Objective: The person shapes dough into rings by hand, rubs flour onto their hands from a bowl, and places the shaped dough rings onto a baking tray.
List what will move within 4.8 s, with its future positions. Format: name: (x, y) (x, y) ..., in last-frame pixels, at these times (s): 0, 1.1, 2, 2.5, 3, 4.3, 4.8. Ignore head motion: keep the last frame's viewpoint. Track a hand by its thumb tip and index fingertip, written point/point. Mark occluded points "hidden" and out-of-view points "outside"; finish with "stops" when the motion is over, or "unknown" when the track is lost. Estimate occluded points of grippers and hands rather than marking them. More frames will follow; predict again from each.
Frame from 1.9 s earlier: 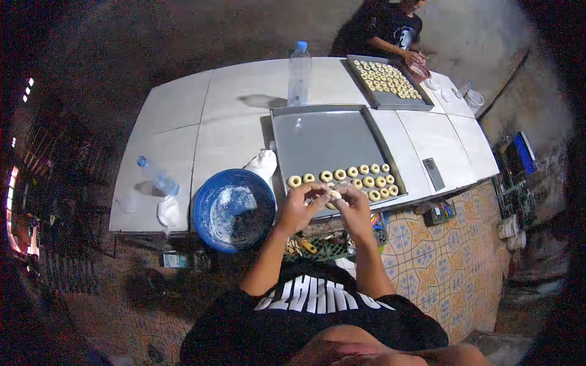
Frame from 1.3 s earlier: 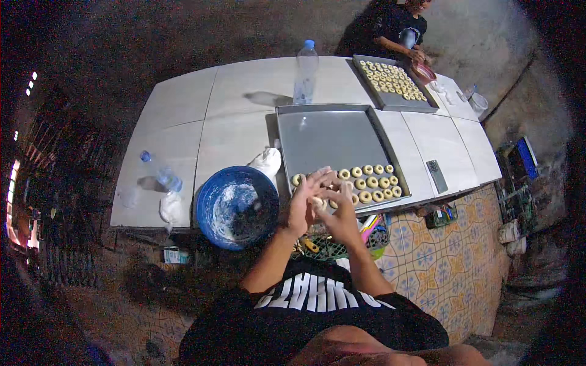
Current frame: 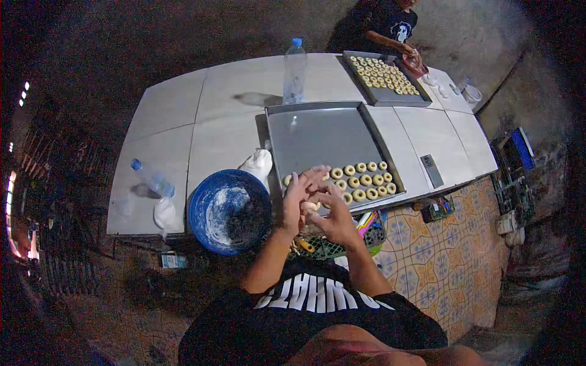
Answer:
small pale dough ring: (310, 207) (313, 199) (304, 201) (319, 177) (324, 168) (332, 162) (328, 165)
left hand: (295, 171)/(321, 167) (295, 172)/(325, 169) (285, 171)/(315, 165) (300, 148)/(329, 147) (298, 127)/(329, 126) (320, 162)/(323, 156) (323, 170)/(321, 162)
right hand: (306, 215)/(306, 202) (313, 205)/(313, 198) (305, 206)/(308, 194) (317, 182)/(321, 173) (322, 174)/(324, 165) (329, 170)/(328, 160) (330, 172)/(329, 161)

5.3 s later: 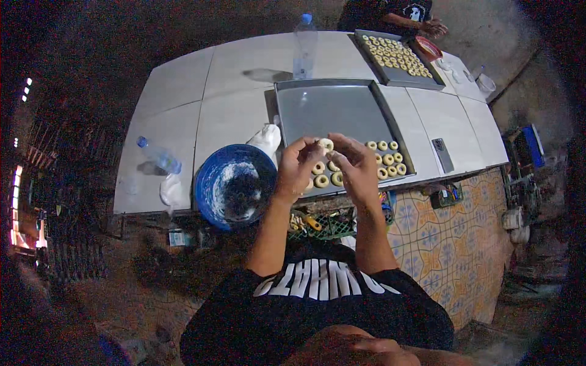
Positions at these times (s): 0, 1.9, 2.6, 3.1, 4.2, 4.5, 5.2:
small pale dough ring: (326, 145) (306, 159) (308, 155) hidden (338, 149) (340, 151) (342, 154)
left hand: (322, 148)/(323, 145) (304, 136)/(318, 137) (306, 132)/(319, 150) (325, 145)/(332, 143) (327, 151)/(331, 140) (332, 155)/(333, 151) (333, 155)/(334, 148)
right hand: (331, 154)/(330, 137) (310, 175)/(306, 155) (306, 180)/(310, 158) (335, 157)/(322, 153) (336, 155)/(333, 150) (343, 153)/(337, 153) (339, 157)/(340, 155)

